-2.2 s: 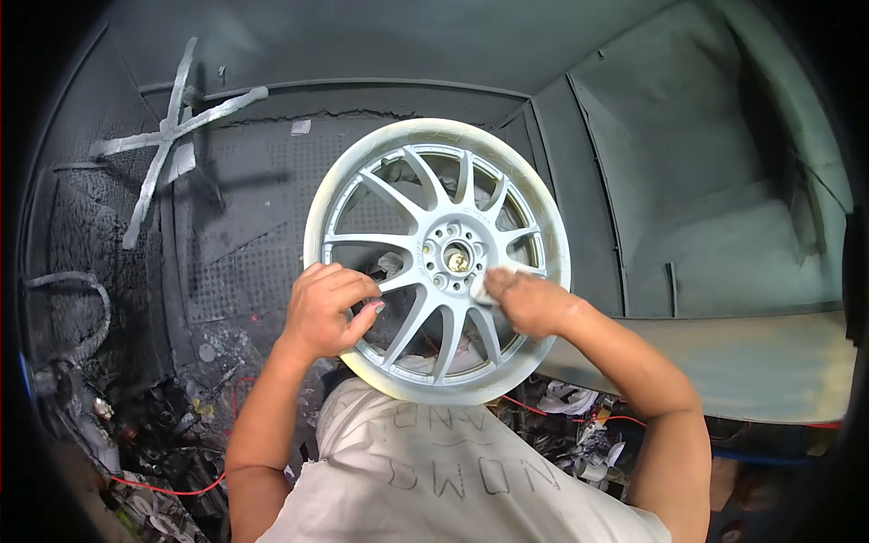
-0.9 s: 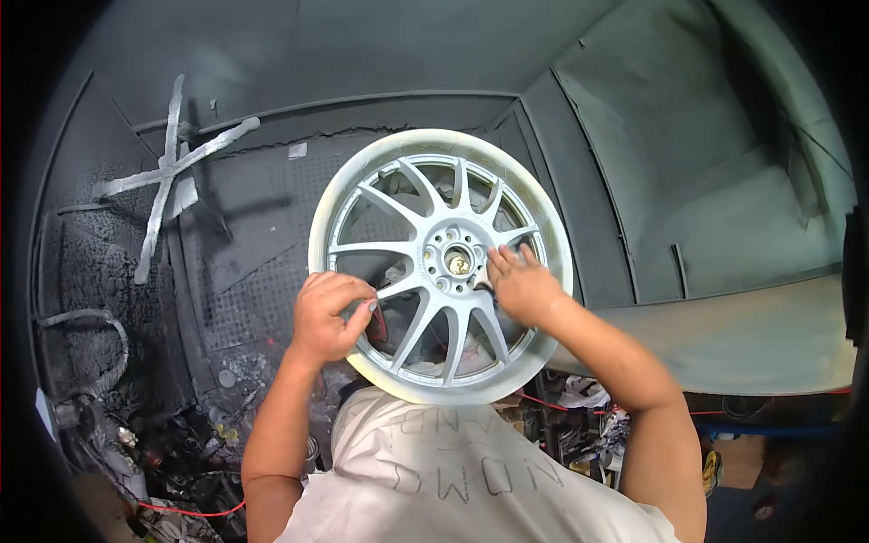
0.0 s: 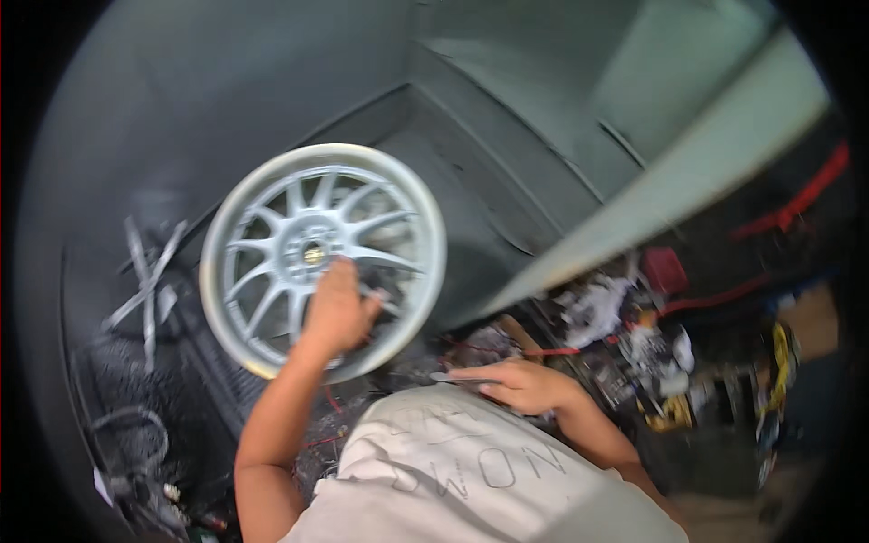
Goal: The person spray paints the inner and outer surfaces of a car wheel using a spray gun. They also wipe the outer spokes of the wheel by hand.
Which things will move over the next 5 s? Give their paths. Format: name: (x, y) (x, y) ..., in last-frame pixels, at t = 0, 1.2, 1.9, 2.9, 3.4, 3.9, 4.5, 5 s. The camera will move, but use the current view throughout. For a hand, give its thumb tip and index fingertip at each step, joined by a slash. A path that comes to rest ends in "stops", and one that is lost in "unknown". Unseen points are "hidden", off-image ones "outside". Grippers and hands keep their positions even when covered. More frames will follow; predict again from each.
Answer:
metal spray gun with cup and paper strainer: (115, 491) (115, 491) (127, 495) (434, 399) (473, 327) (477, 214) (230, 344) (450, 322)
red air hose: (330, 400) (330, 400) outside (353, 509) (440, 468) (426, 425) (283, 328) (426, 421)
left hand: (377, 295)/(346, 261) (320, 493)/(322, 491) (174, 528)/(174, 533) (395, 454)/(383, 439) (439, 460)/(429, 423) (343, 436)/(353, 424) (273, 365)/(278, 354) (335, 461)/(350, 450)
right hand: (480, 387)/(451, 369) (436, 444)/(440, 436) (413, 442)/(419, 435) (400, 420)/(421, 383) (441, 373)/(435, 321) (466, 265)/(463, 225) (293, 403)/(285, 352) (426, 364)/(445, 307)

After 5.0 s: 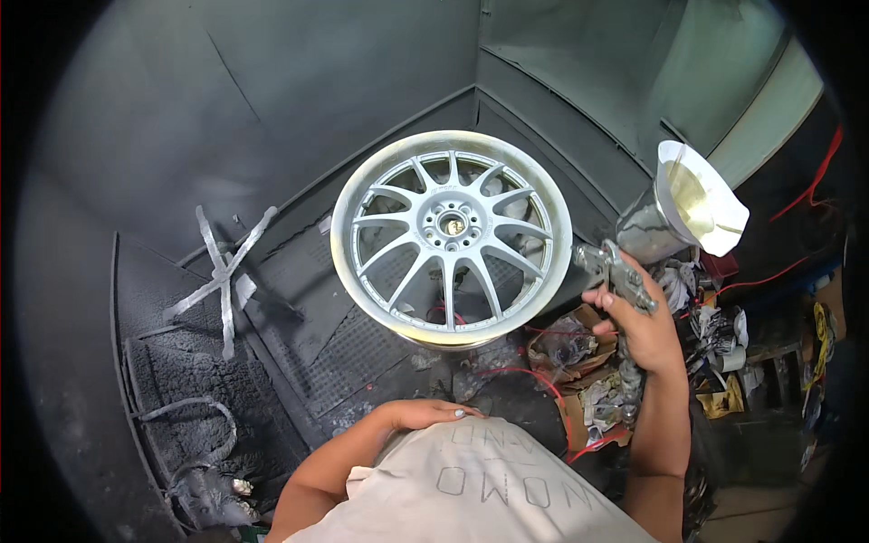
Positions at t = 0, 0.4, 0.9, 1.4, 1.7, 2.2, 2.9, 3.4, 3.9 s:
metal spray gun with cup and paper strainer: (644, 244) (684, 305) (594, 218) (550, 185) (487, 164) (554, 194) (554, 188) (528, 177) (624, 225)
red air hose: (550, 384) (574, 406) (554, 396) (531, 401) (537, 394) (555, 401) (559, 390) (556, 383) (552, 422)
left hand: (458, 435)/(469, 424) (424, 390)/(424, 391) (358, 273)/(367, 274) (369, 279)/(374, 278) (396, 330)/(401, 327) (431, 385)/(433, 385) (406, 373)/(407, 374) (405, 341)/(409, 343) (405, 336)/(414, 341)
right hand: (606, 294)/(607, 254) (643, 377)/(634, 323) (607, 344)/(619, 289) (608, 342)/(618, 274) (595, 370)/(592, 303) (625, 387)/(619, 311) (619, 378)/(612, 309) (597, 366)/(597, 312) (629, 361)/(641, 317)

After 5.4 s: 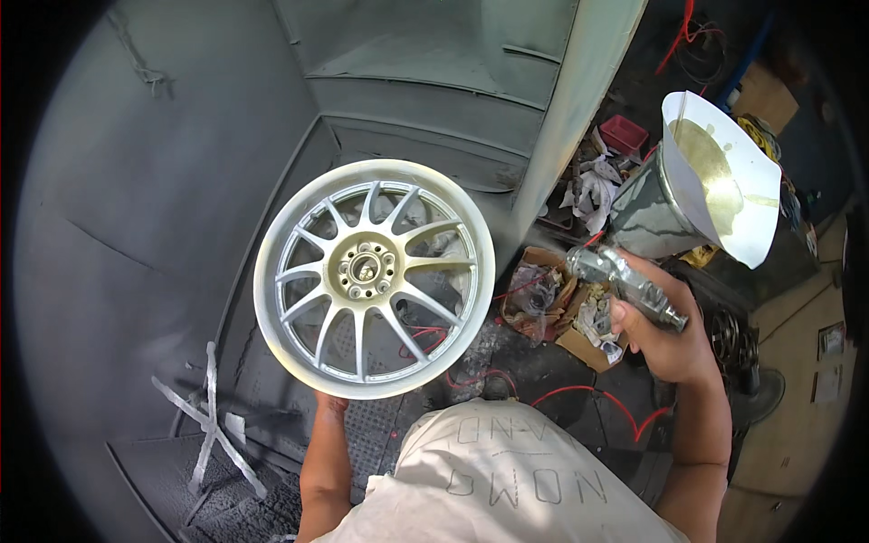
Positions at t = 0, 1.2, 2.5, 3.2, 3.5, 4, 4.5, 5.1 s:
multi-spoke alloy car wheel: (371, 274) (365, 301) (347, 314) (339, 312) (341, 312) (346, 310) (350, 307) (364, 297)
metal spray gun with cup and paper strainer: (649, 242) (632, 397) (571, 479) (585, 483) (598, 470) (516, 503) (554, 473) (590, 425)
red air hose: (595, 390) (573, 476) (509, 530) (513, 532) (505, 526) (432, 517) (484, 501) (499, 453)
left hand: (321, 359)/(337, 350) (339, 382)/(352, 373) (357, 407)/(370, 401) (314, 404)/(322, 393) (339, 408)/(345, 400) (328, 401)/(335, 393) (386, 413)/(394, 412) (347, 397)/(356, 393)
right hand: (616, 310)/(607, 261) (590, 457)/(591, 410) (524, 529)/(529, 478) (537, 525)/(543, 479) (557, 516)/(567, 461) outside/(489, 517) (529, 525)/(519, 479) (570, 486)/(558, 442)

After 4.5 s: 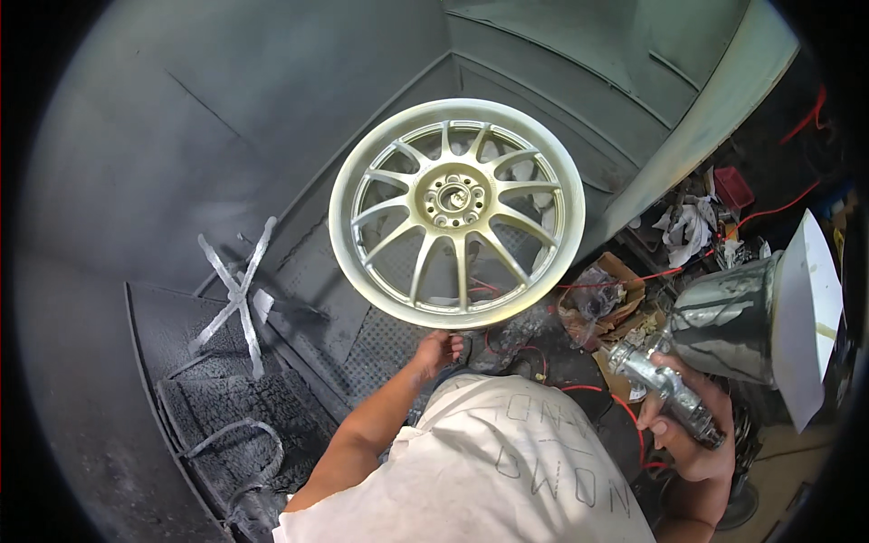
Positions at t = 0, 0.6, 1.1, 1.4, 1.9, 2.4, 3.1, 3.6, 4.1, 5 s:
multi-spoke alloy car wheel: (456, 208) (473, 205) (482, 201) (491, 199) (502, 194) (512, 191) (526, 184) (530, 183) (524, 186) (519, 185)
metal spray gun with cup and paper strainer: (699, 353) (726, 317) (718, 303) (747, 275) (736, 272) (734, 263) (726, 237) (698, 161) (738, 156) (761, 187)
red air hose: (604, 391) (631, 336) (605, 306) (675, 316) (653, 291) (635, 264) (663, 258) (687, 221) (693, 253) (699, 247)
left hand: (448, 328)/(456, 332) (416, 297)/(424, 298) (483, 322)/(490, 326) (443, 295)/(451, 295) (480, 302)/(490, 301) (512, 309)/(510, 309) (522, 294)/(524, 292) (496, 275)/(493, 271) (445, 233)/(449, 229) (521, 290)/(524, 291)
right hand: (651, 432)/(653, 365) (698, 390)/(691, 336) (704, 374)/(686, 331) (728, 341)/(717, 291) (727, 336)/(712, 292) (726, 321)/(708, 289) (721, 288)/(706, 253) (703, 200)/(679, 178) (727, 191)/(722, 169) (758, 212)/(746, 198)

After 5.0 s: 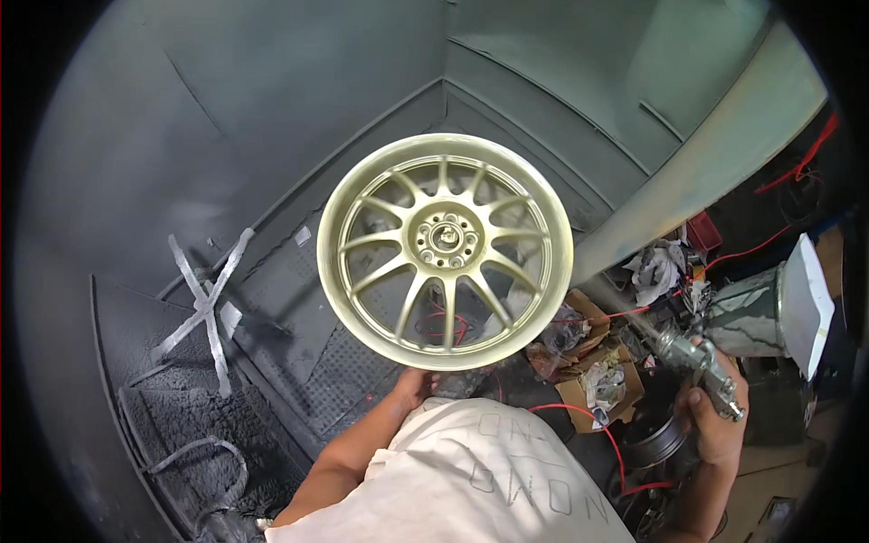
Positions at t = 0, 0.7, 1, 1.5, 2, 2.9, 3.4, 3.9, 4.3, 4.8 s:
multi-spoke alloy car wheel: (445, 246) (431, 244) (427, 243) (414, 243) (417, 249) (436, 256) (439, 253) (436, 253) stops
metal spray gun with cup and paper strainer: (721, 342) (680, 418) (680, 419) (674, 431) (692, 415) (640, 439) (657, 405) (513, 325) (631, 242) (585, 395)
red air hose: (587, 413) (616, 448) (625, 452) (620, 452) (616, 448) (560, 478) outside (434, 416) (488, 428) (527, 474)
left hand: (432, 361)/(437, 361) (398, 337)/(408, 334) (476, 387)/(480, 390) (433, 362)/(434, 364) (448, 365)/(450, 366) (401, 362)/(410, 364) (423, 372)/(425, 370) (409, 375)/(412, 377) (364, 347)/(373, 349) (380, 360)/(389, 360)
right hand: (694, 390)/(696, 343) (649, 448)/(655, 413) (654, 450)/(654, 419) (646, 466)/(647, 435) (663, 448)/(665, 412) (602, 494)/(599, 451) (618, 457)/(627, 409) (484, 414)/(479, 346) (585, 311)/(593, 252) (551, 469)/(544, 415)

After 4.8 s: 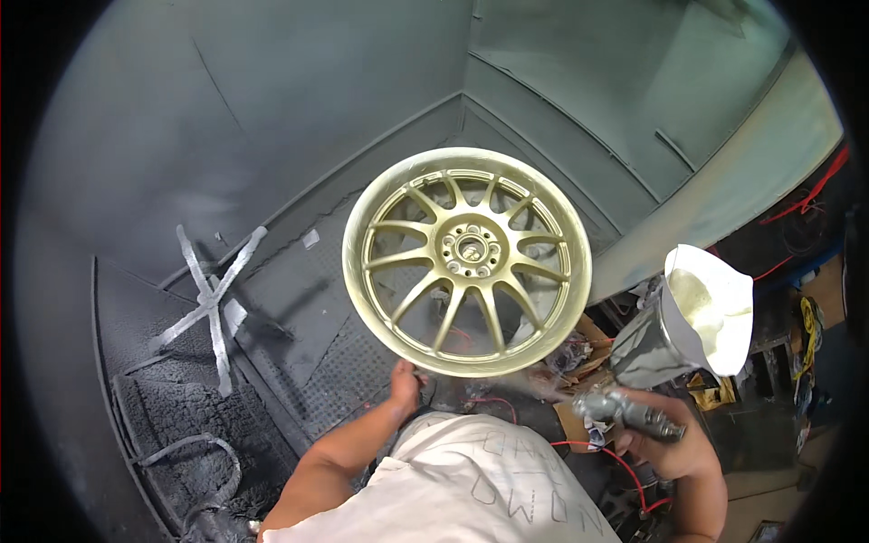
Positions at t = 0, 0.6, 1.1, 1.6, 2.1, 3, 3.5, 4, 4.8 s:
metal spray gun with cup and paper strainer: (649, 373) (675, 310) (663, 389) (728, 385) (720, 410) (725, 416) (724, 391) (631, 365) (686, 410)
red air hose: (600, 448) (579, 427) (607, 468) (592, 442) (591, 461) (590, 476) (578, 446) (524, 425) (549, 472)
left hand: (410, 359)/(419, 361) (445, 375)/(452, 374) (442, 378)/(446, 375) (383, 335)/(392, 334) (452, 379)/(459, 383) (449, 376)/(451, 375) (451, 376)/(454, 374) (441, 375)/(444, 374) (364, 395)/(362, 395)
right hand: (622, 441)/(613, 394) (637, 369)/(642, 317) (634, 458)/(634, 412) (692, 439)/(698, 387) (687, 476)/(685, 421) (691, 454)/(695, 415) (683, 439)/(695, 392) (600, 441)/(591, 393) (638, 451)/(659, 408)

